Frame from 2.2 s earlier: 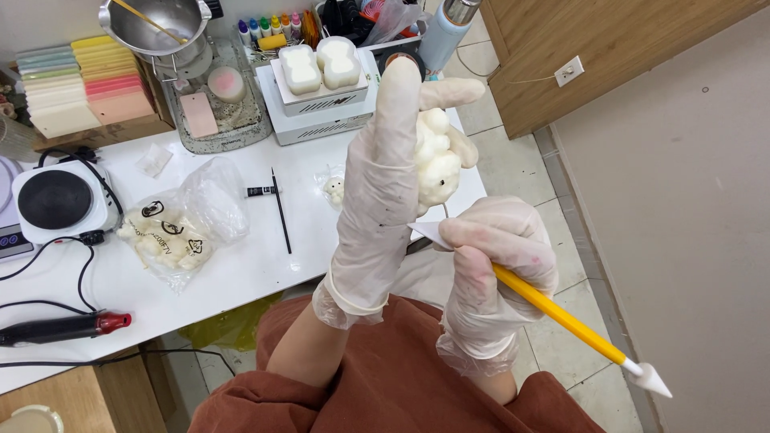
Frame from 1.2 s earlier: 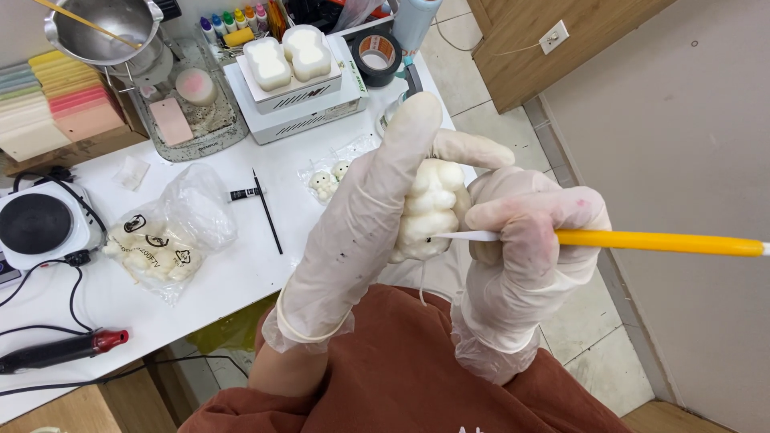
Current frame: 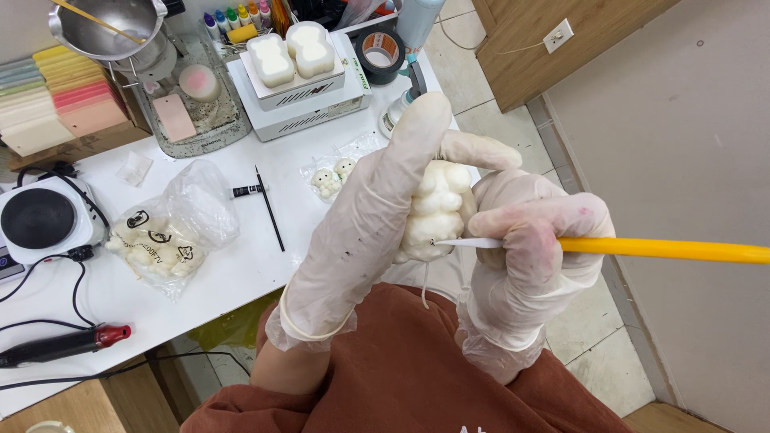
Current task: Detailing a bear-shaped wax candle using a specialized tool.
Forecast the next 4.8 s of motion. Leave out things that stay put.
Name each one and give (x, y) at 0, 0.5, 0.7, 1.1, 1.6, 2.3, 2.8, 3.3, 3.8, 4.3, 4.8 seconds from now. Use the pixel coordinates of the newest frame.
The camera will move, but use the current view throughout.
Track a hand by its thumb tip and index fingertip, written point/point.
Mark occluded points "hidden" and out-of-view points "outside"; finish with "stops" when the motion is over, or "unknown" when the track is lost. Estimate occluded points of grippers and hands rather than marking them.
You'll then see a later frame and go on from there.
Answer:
white bear-shaped wax candle: (433, 213) (435, 213) (412, 170) (401, 152) (393, 178) (440, 226) (439, 229) (428, 224) (391, 185) (416, 149) (468, 149)
yellow sculpting tool with white tips: (628, 248) (640, 243) (628, 272) (468, 305) (606, 329) (643, 264) (636, 258) (643, 255) (574, 377) (613, 355) (635, 184)
left hand: (420, 99)/(500, 157) (424, 91)/(499, 159) (361, 53)/(457, 103) (326, 56)/(432, 78) (320, 56)/(443, 97) (428, 114)/(502, 178) (440, 111)/(502, 177) (416, 103)/(493, 170) (285, 108)/(419, 90) (321, 134)/(388, 69) (465, 184)/(436, 100)
right hand: (529, 209)/(509, 232) (546, 206)/(524, 232) (570, 249)/(539, 241) (379, 249)/(387, 240) (534, 330)/(500, 279) (562, 254)/(518, 252) (555, 246)/(508, 256) (562, 228)/(521, 248) (513, 331)/(475, 303) (570, 364)/(517, 317) (636, 163)/(573, 161)

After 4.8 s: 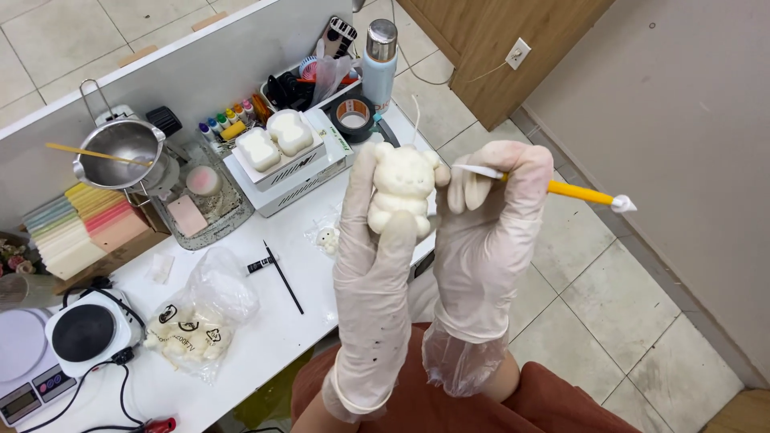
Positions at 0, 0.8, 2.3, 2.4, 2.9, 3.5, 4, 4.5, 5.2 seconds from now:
white bear-shaped wax candle: (403, 189) (409, 212) (410, 215) (410, 215) (412, 214) (413, 214) (395, 203) (346, 175) (395, 205)
yellow sculpting tool with white tips: (547, 186) (591, 224) (593, 235) (594, 236) (596, 235) (599, 240) (595, 260) (473, 335) (584, 251)
left hand: (403, 220)/(370, 154) (457, 261)/(366, 151) (456, 260)/(366, 152) (457, 261)/(367, 154) (458, 259)/(368, 152) (459, 256)/(370, 157) (438, 235)/(346, 154) (396, 197)/(288, 125) (445, 248)/(351, 149)
right hand: (540, 169)/(493, 177) (551, 210)/(500, 222) (535, 210)/(500, 228) (538, 212)/(496, 229) (539, 219)/(506, 228) (539, 221)/(506, 230) (553, 217)/(509, 229) (398, 304)/(385, 287) (531, 200)/(493, 227)

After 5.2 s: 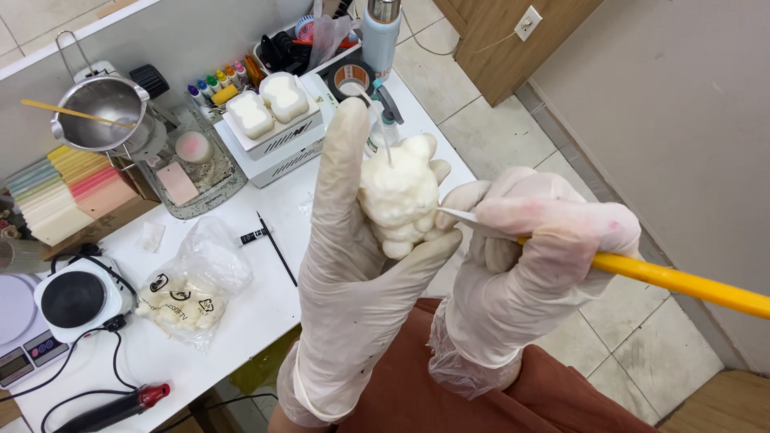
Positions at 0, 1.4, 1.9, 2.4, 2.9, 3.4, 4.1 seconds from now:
white bear-shaped wax candle: (401, 196) (376, 173) (354, 168) (381, 184) (390, 186) stops
yellow sculpting tool with white tips: (626, 267) (560, 326) (542, 355) (591, 294) (591, 281) (591, 279) (592, 285)
left hand: (454, 247)/(351, 130) (435, 210)/(310, 102) (411, 199)/(290, 125) (440, 217)/(311, 134) (448, 213)/(327, 134) (448, 216)/(331, 140) (449, 221)/(335, 132)
right hand: (567, 203)/(514, 228) (508, 314)/(465, 290) (433, 340)/(405, 301) (544, 225)/(487, 225) (485, 188)/(460, 211) (537, 217)/(486, 226) (496, 203)/(476, 219)

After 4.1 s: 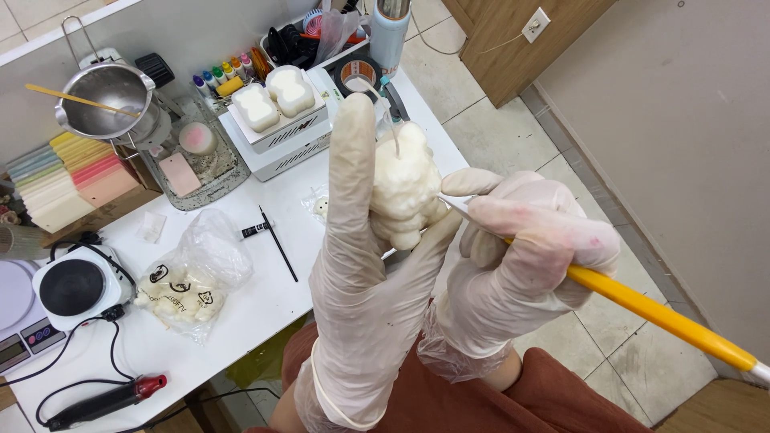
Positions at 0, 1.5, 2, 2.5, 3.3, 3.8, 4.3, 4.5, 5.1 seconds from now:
white bear-shaped wax candle: (404, 186) (370, 166) (360, 163) (359, 163) (405, 206) (406, 209) (406, 209) (406, 210) (399, 207)
yellow sculpting tool with white tips: (608, 287) (496, 333) (546, 270) (539, 224) (622, 252) (606, 245) (608, 241) (604, 241) (613, 240)
left hand: (458, 219)/(349, 123) (429, 204)/(308, 106) (421, 202)/(290, 119) (421, 196)/(291, 109) (450, 257)/(367, 140) (433, 242)/(388, 132) (435, 242)/(383, 149) (433, 245)/(383, 135) (441, 247)/(377, 129)
right hand: (511, 201)/(487, 218) (415, 307)/(411, 289) (463, 252)/(448, 266) (475, 209)/(471, 236) (574, 220)/(540, 217) (535, 210)/(521, 214) (541, 219)/(508, 223) (524, 208)/(493, 228) (538, 204)/(518, 217)

